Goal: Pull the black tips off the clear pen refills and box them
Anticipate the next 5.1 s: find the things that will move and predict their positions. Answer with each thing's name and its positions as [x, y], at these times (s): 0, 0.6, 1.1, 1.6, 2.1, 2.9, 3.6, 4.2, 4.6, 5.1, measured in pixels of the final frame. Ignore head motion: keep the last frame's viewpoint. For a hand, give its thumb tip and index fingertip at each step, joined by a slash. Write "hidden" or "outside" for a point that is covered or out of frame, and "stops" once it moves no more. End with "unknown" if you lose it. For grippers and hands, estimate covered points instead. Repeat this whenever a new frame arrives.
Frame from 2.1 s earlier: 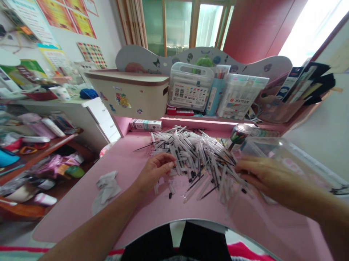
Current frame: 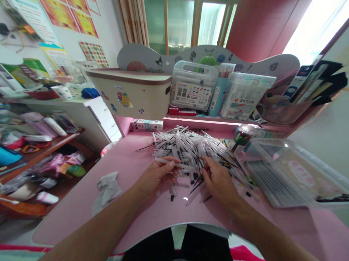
clear pen barrel: [174, 164] [175, 162] [182, 170] [188, 175] [179, 159] [182, 160] [190, 167] stops
thin pen refill: [200, 163] [219, 163] [218, 165] [216, 168] hidden hidden hidden hidden hidden hidden
left hand: [177, 163]/[178, 163] [176, 163]/[176, 160] [180, 174]/[183, 168] [185, 181]/[188, 181] [181, 166]/[181, 165] [182, 168]/[182, 167] [183, 175]/[188, 174] [180, 174]/[186, 177] [179, 174]/[186, 175] [180, 174]/[187, 174]
right hand: [204, 169]/[199, 160] [204, 165]/[206, 164] [206, 164]/[195, 169] [208, 170]/[204, 169] [208, 167]/[206, 169] [192, 183]/[191, 186] [208, 163]/[206, 160] [206, 166]/[204, 167] [209, 166]/[205, 163] [207, 167]/[206, 171]

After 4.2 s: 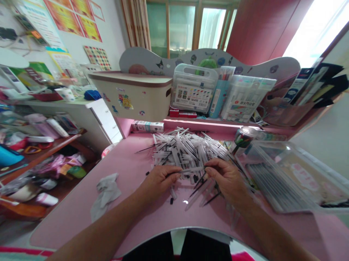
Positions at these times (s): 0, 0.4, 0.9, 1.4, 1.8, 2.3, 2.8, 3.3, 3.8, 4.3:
clear pen barrel: [189, 170] [188, 172] [188, 172] [188, 173] [188, 173] [187, 168] [161, 155] [162, 157] [168, 162] [174, 165]
left hand: [180, 176]/[186, 179] [179, 176]/[186, 177] [180, 177]/[187, 176] [180, 177]/[188, 177] [179, 176]/[187, 176] [176, 171]/[181, 168] [172, 162]/[170, 160] [173, 159]/[172, 162] [178, 166]/[174, 163] [179, 166]/[177, 165]
right hand: [206, 168]/[205, 169] [209, 168]/[206, 166] [208, 170]/[206, 173] [208, 167]/[210, 179] [209, 171]/[208, 175] [207, 170]/[203, 170] [191, 185]/[191, 189] [192, 183]/[189, 181] [195, 181]/[193, 182] [195, 179]/[193, 179]

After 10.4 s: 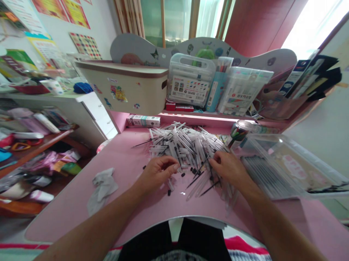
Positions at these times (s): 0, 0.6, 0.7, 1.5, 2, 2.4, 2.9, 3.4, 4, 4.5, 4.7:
clear pen barrel: [210, 167] [182, 166] [172, 165] [174, 168] [176, 173] [176, 173] [168, 163] [174, 164] [179, 171] [179, 172] [180, 173]
left hand: [180, 167]/[180, 169] [181, 168]/[184, 167] [172, 160]/[174, 159] [183, 165]/[187, 165] [185, 174]/[191, 169] [184, 175]/[190, 177] [177, 160]/[177, 161] [178, 164]/[182, 153] [182, 174]/[187, 170] stops
right hand: [211, 159]/[214, 165] [191, 173]/[191, 170] [195, 165]/[192, 164] [201, 157]/[204, 152] [202, 159]/[202, 158] [195, 169]/[194, 162] [194, 174]/[190, 176] [194, 175]/[190, 179] [195, 169]/[192, 168] [195, 169]/[191, 170] [195, 167]/[196, 177]

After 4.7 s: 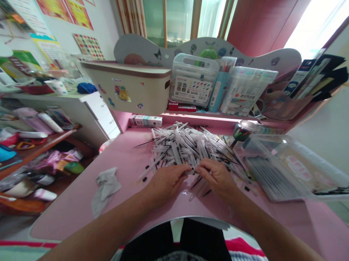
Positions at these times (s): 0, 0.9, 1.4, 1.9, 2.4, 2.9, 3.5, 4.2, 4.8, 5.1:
clear pen barrel: [183, 173] [183, 173] [183, 173] [183, 174] [183, 173] [176, 167] [178, 170] [179, 170] [168, 154] [173, 155]
left hand: [184, 176]/[191, 172] [184, 176]/[191, 172] [183, 177]/[191, 173] [183, 178]/[193, 175] [183, 176]/[191, 173] [180, 167]/[184, 164] [182, 171]/[188, 167] [184, 171]/[189, 168] [166, 148]/[162, 150] [170, 149]/[164, 151]
right hand: [198, 167]/[199, 177] [198, 170]/[198, 177] [198, 173]/[197, 174] [196, 170]/[198, 181] [198, 172]/[197, 173] [205, 161]/[201, 158] [199, 162]/[196, 157] [199, 166]/[196, 165] [198, 166]/[201, 165] [198, 164]/[201, 164]

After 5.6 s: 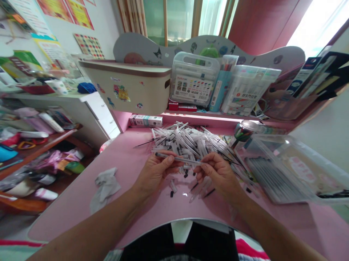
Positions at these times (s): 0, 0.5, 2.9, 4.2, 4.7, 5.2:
clear pen barrel: hidden hidden hidden [226, 189] [209, 166] [172, 156]
left hand: [177, 157]/[173, 156] [179, 160]/[175, 158] [183, 169]/[184, 167] [182, 166]/[182, 165] [188, 177]/[191, 171] [181, 160]/[180, 163]

